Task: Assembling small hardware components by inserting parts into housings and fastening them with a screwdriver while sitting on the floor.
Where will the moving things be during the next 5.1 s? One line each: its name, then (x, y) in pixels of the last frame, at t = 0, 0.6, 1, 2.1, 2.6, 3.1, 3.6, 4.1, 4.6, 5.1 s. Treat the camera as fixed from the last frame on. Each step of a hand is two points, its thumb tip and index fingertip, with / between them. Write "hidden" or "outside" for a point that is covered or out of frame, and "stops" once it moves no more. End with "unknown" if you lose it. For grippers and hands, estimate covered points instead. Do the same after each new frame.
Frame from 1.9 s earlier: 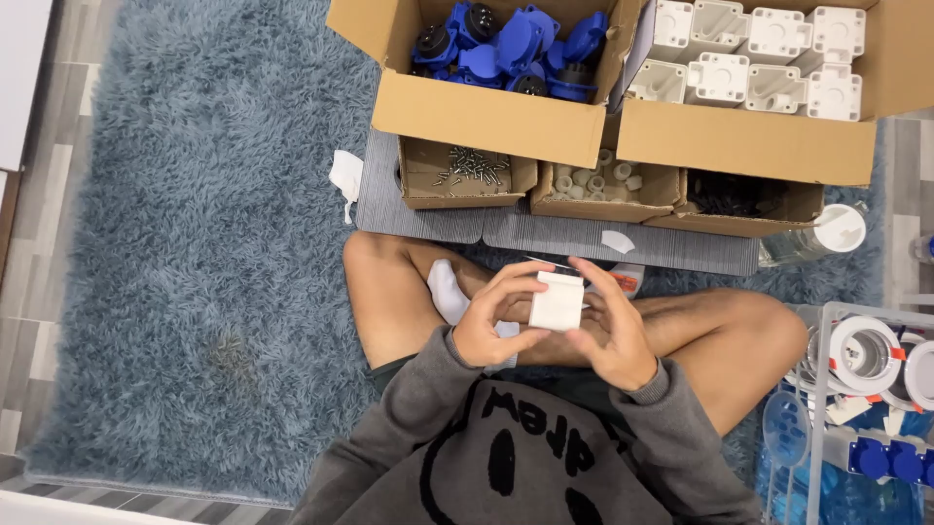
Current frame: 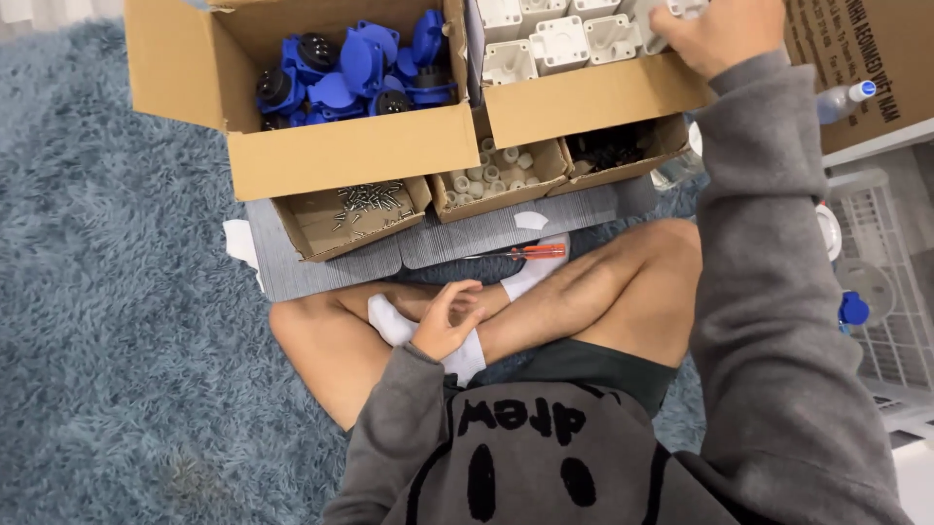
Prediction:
white square plastic housing: (671, 20) hidden hidden (653, 5) stops
white socket box with blue cover: (852, 309) (852, 309) (852, 309) (515, 279) (463, 266) (460, 260) (461, 264) stops
left hand: (481, 315)/(478, 286) (481, 303)/(482, 281) (496, 305)/(497, 283) (496, 314)/(487, 270) (455, 267)/(453, 247) (472, 249)/(440, 260) (457, 262)/(453, 246) (455, 269)/(452, 249) (471, 266)/(448, 247) (457, 270)/(443, 252)

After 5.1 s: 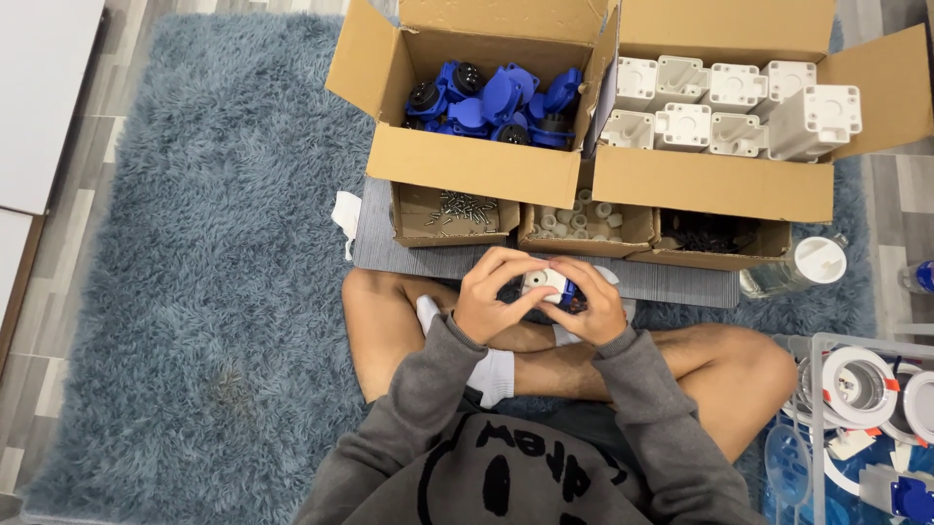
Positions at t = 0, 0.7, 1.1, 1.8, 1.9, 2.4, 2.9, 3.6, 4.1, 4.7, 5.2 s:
orange-handled screwdriver: hidden hidden hidden hidden hidden (587, 305) (617, 326) (663, 358) (660, 326) stops
left hand: (549, 287)/(544, 266) (556, 247)/(569, 237) (563, 234)/(571, 228) (565, 298)/(565, 269) (564, 297)/(568, 271) (565, 296)/(569, 269) (560, 294)/(566, 268) (553, 296)/(562, 270) (554, 297)/(561, 272) (551, 302)/(561, 273) (549, 304)/(558, 270)
right hand: (538, 298)/(551, 263) (537, 299)/(554, 264) (536, 298)/(553, 262) (540, 298)/(556, 257) (553, 297)/(569, 258) (560, 346)/(564, 317) (588, 317)/(587, 299) (713, 380)/(710, 361) (718, 351)/(716, 338) (715, 331)/(701, 335) (687, 359)/(701, 343)

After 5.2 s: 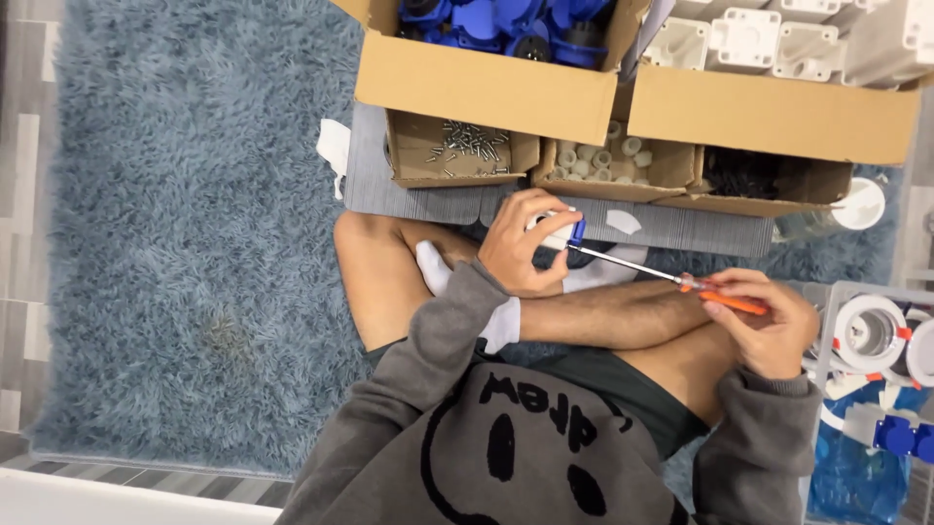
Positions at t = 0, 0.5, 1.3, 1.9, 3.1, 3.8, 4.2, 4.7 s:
right hand: (705, 310)/(723, 294) (715, 305)/(731, 286) (743, 273)/(715, 278) (733, 275)/(711, 278) (739, 275)/(720, 274) (722, 286)/(724, 277) (729, 277)/(720, 270) (723, 284)/(721, 276)

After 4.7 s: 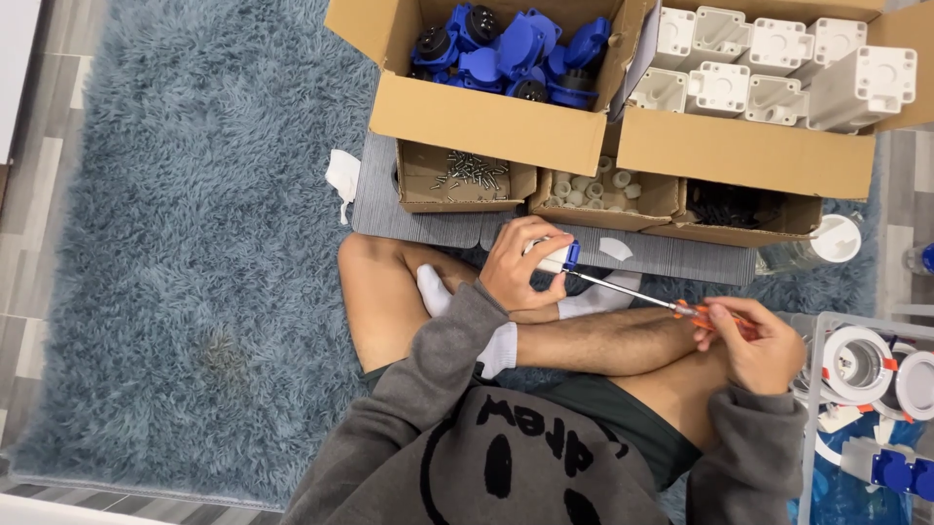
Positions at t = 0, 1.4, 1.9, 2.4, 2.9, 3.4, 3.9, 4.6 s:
left hand: (561, 273)/(568, 238) (518, 237)/(533, 222) (563, 277)/(573, 235) (546, 275)/(572, 250) (549, 272)/(567, 255) (563, 272)/(567, 258) stops
right hand: (714, 310)/(712, 303) (724, 333)/(737, 321) (747, 324)/(745, 310) (742, 321)/(740, 311) (729, 320)/(726, 311) (729, 318)/(730, 313) (735, 309)/(724, 303) (701, 318)/(714, 304)

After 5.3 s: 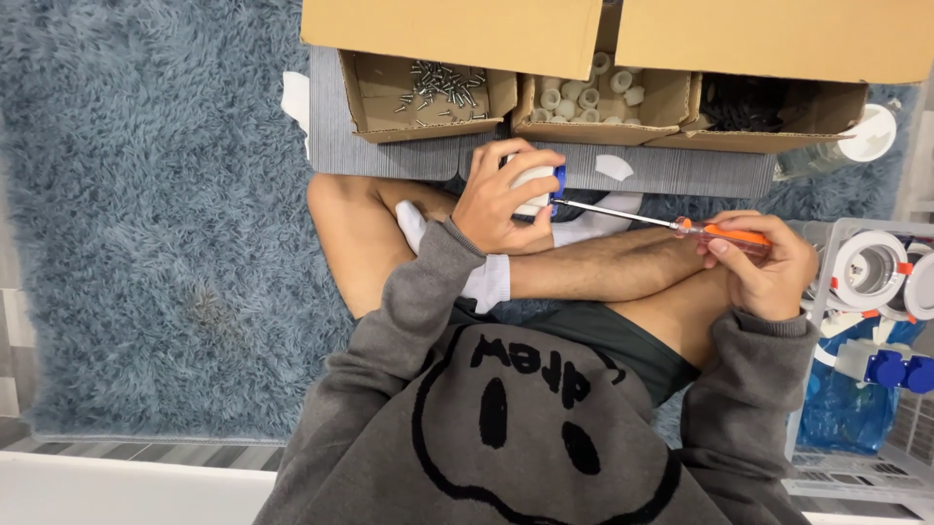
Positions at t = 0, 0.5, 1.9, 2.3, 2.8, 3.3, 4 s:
right hand: (714, 246)/(728, 230) (752, 223)/(726, 229) (718, 224)/(708, 227) (730, 223)/(708, 215) (707, 246)/(717, 219) (704, 245)/(717, 223) (721, 231)/(713, 216)

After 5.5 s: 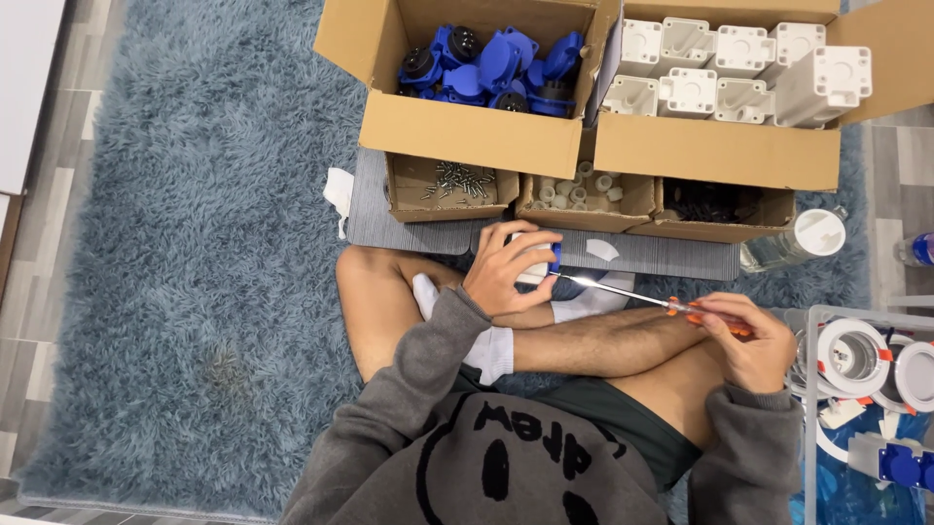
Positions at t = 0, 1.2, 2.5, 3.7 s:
left hand: (552, 277)/(553, 260) (553, 278)/(552, 241) (555, 267)/(555, 252) (547, 277)/(562, 260)
right hand: (701, 320)/(704, 306) (728, 318)/(728, 302) (720, 306)/(722, 300) (712, 295)/(700, 303)

